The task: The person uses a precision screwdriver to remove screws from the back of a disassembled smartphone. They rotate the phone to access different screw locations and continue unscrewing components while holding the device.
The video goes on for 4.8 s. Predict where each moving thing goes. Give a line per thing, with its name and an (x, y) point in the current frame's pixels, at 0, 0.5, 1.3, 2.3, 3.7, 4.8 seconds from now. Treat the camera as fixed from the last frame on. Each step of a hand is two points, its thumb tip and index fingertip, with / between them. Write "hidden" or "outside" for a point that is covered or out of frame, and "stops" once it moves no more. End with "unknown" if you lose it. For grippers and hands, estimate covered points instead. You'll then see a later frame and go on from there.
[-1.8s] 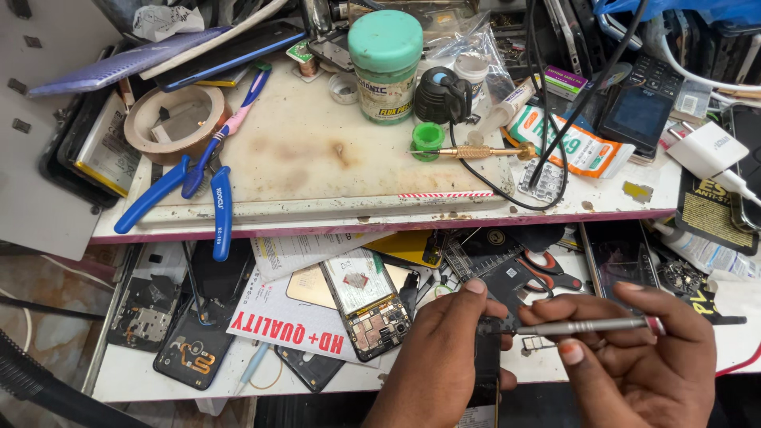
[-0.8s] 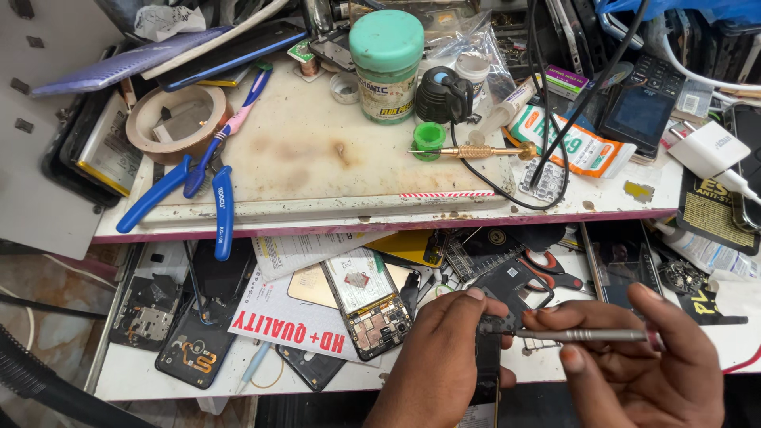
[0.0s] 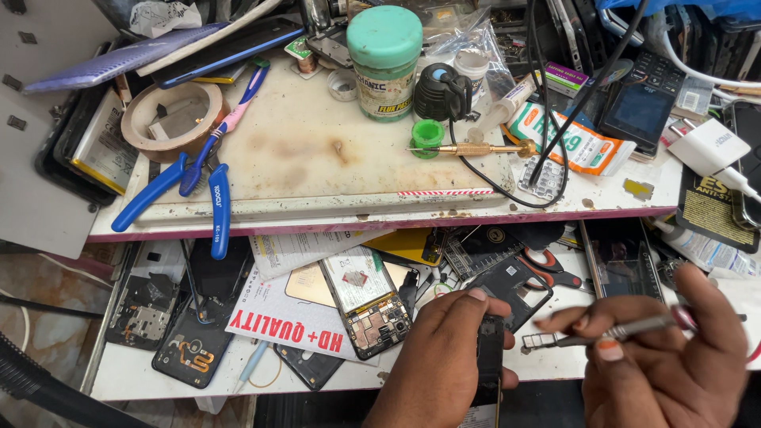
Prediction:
silver precision screwdriver with red cap: (618, 332) (579, 325) (617, 349) (609, 340) (601, 336) (630, 335)
black smartphone with exposed yellow-edged battery: (489, 383) (495, 384) (505, 389) (505, 396) stops
left hand: (473, 295)/(504, 317) (498, 325)/(517, 312) (509, 359)/(527, 319) (511, 361)/(525, 328) (508, 354)/(518, 329) (507, 361)/(515, 327)
right hand: (602, 338)/(684, 275) (559, 336)/(577, 298) (605, 352)/(665, 308) (604, 349)/(654, 299) (578, 349)/(660, 285) (607, 347)/(721, 290)

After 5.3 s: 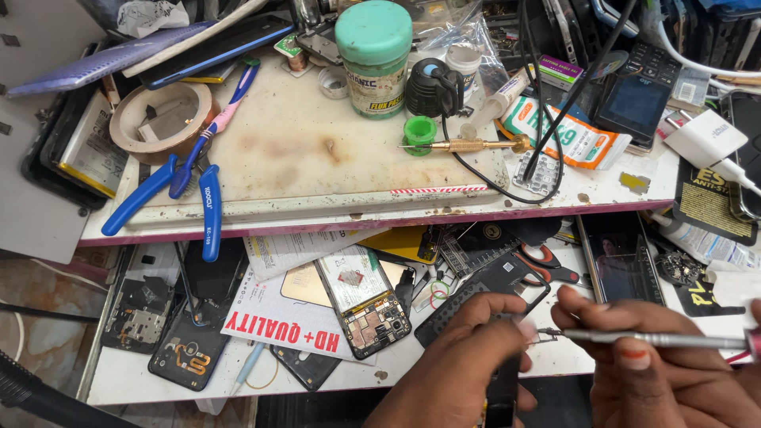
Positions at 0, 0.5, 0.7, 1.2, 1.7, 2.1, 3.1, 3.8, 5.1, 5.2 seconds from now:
silver precision screwdriver with red cap: (652, 340) (621, 352) (619, 351) (605, 359) (620, 353) (608, 351) (607, 337) (608, 344) (544, 338) (542, 340)
left hand: (526, 322)/(533, 316) (483, 277)/(538, 333) (486, 279)/(538, 334) (473, 275)/(544, 339) (476, 285)/(532, 345) (478, 283)/(532, 339) (476, 280)/(526, 342) (467, 279)/(520, 347) (508, 291)/(544, 325) (504, 297)/(537, 337)
right hand: (642, 333)/(628, 317) (606, 353)/(586, 332) (621, 341)/(610, 328) (608, 320)/(591, 294) (601, 367)/(671, 333) (603, 368)/(658, 338) (583, 340)/(657, 274) (587, 338)/(679, 289) (520, 361)/(575, 259) (518, 362)/(579, 267)

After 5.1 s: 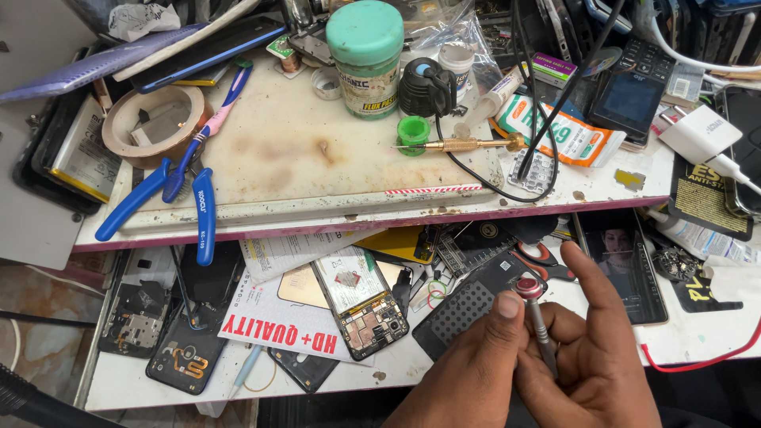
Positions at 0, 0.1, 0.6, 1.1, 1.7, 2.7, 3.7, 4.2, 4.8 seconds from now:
silver precision screwdriver with red cap: (541, 333) (539, 336) (529, 336) (520, 293) (529, 283) (622, 304) (583, 293) (586, 284) (600, 299)
black smartphone with exposed yellow-edged battery: hidden hidden hidden (435, 357) (419, 351) (472, 352) (469, 353) (467, 353) (493, 368)
left hand: (503, 286)/(541, 320) (500, 292)/(534, 332) (498, 291)/(519, 318) (381, 246)/(425, 263) (361, 261)/(366, 236) (427, 253)/(469, 272) (427, 250)/(466, 271) (427, 249)/(462, 270) (456, 266)/(503, 300)
right hand: (517, 356)/(571, 253) (515, 357)/(575, 261) (506, 353)/(553, 266) (504, 310)/(527, 238) (523, 298)/(531, 250) (625, 298)/(651, 292) (579, 290)/(598, 296) (579, 285)/(598, 276) (609, 305)/(662, 284)

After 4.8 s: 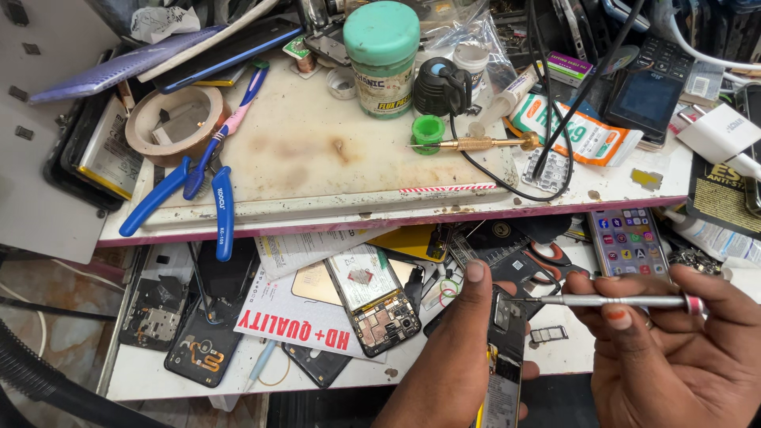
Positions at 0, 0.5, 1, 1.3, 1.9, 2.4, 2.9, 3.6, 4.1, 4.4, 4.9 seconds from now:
silver precision screwdriver with red cap: (612, 301) (593, 307) (597, 319) (602, 314) (603, 314) (603, 314) (605, 315) (630, 300) (588, 297) (577, 302) (632, 313)
black smartphone with exposed yellow-edged battery: (503, 369) (503, 371) (508, 382) (511, 382) (510, 382) (510, 383) (511, 383) (499, 374) (492, 362) stops
left hand: (466, 266)/(513, 301) (468, 269)/(511, 303) (478, 280)/(511, 305) (483, 280)/(517, 310) (483, 278)/(517, 310) (486, 279)/(514, 307) (492, 274)/(517, 294) (479, 273)/(498, 289) (459, 255)/(527, 279) (457, 262)/(518, 283) (460, 259)/(518, 288)
right hand: (622, 306)/(676, 286) (606, 312)/(652, 294) (586, 330)/(644, 290) (592, 314)/(654, 272) (595, 322)/(655, 270) (592, 324)/(657, 269) (589, 314)/(663, 266) (626, 304)/(707, 262) (580, 301)/(635, 255) (569, 306)/(617, 259) (628, 315)/(722, 275)

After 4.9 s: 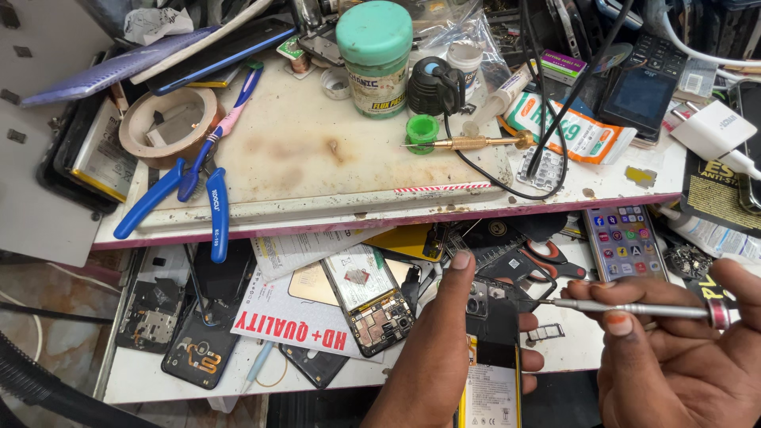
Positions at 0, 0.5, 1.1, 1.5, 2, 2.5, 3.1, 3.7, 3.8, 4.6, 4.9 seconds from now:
silver precision screwdriver with red cap: (628, 309) (608, 308) (606, 318) (610, 314) (608, 306) (622, 310) (593, 334) (596, 342) (593, 346) (597, 336) (604, 338)
left hand: (456, 256)/(515, 285) (470, 262)/(524, 295) (474, 264)/(524, 283) (473, 267)/(521, 293) (473, 267)/(521, 292) (470, 262)/(524, 288) (466, 263)/(528, 295) (469, 262)/(534, 298) (466, 266)/(523, 296) (468, 262)/(529, 291) (468, 262)/(530, 290)
right hand: (624, 311)/(717, 271) (603, 306)/(677, 269) (597, 318)/(680, 283) (594, 315)/(674, 263) (602, 316)/(708, 250) (618, 321)/(705, 265) (589, 341)/(650, 289) (574, 347)/(650, 288) (563, 354)/(662, 299) (587, 347)/(688, 273) (593, 343)/(681, 279)

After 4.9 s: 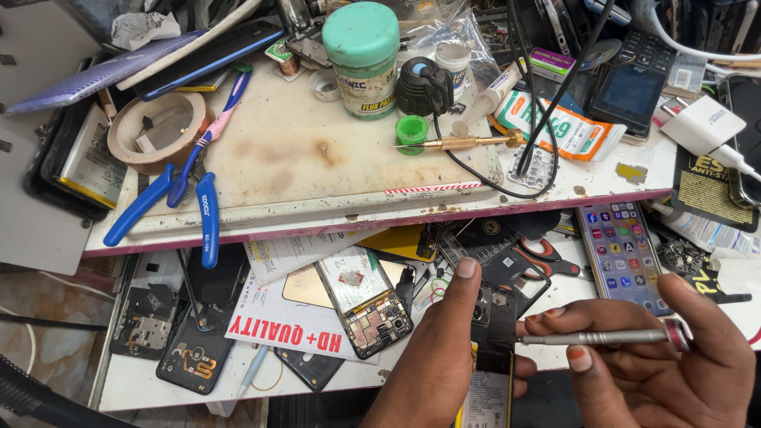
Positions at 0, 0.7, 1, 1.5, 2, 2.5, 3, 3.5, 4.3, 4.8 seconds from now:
silver precision screwdriver with red cap: (594, 338) (625, 317) (623, 317) (623, 312) (621, 309) (623, 307) (620, 312) (626, 316) (686, 311) (667, 312)
black smartphone with exposed yellow-edged battery: (492, 369) (502, 374) (505, 376) (508, 377) (507, 379) (508, 380) (506, 379) (508, 379) (503, 361) (496, 357)
left hand: (459, 263)/(522, 290) (473, 264)/(526, 294) (479, 267)/(531, 300) (482, 272)/(527, 309) (485, 271)/(526, 311) (486, 272)/(526, 312) (488, 286)/(523, 314) (488, 287)/(522, 314) (450, 262)/(545, 273) (434, 254)/(535, 266)
right hand: (584, 343)/(670, 278) (611, 315)/(707, 273) (600, 311)/(698, 278) (607, 319)/(687, 275) (607, 315)/(691, 261) (603, 309)/(695, 253) (597, 311)/(697, 268) (610, 321)/(714, 259) (701, 314)/(687, 308) (665, 312)/(663, 312)

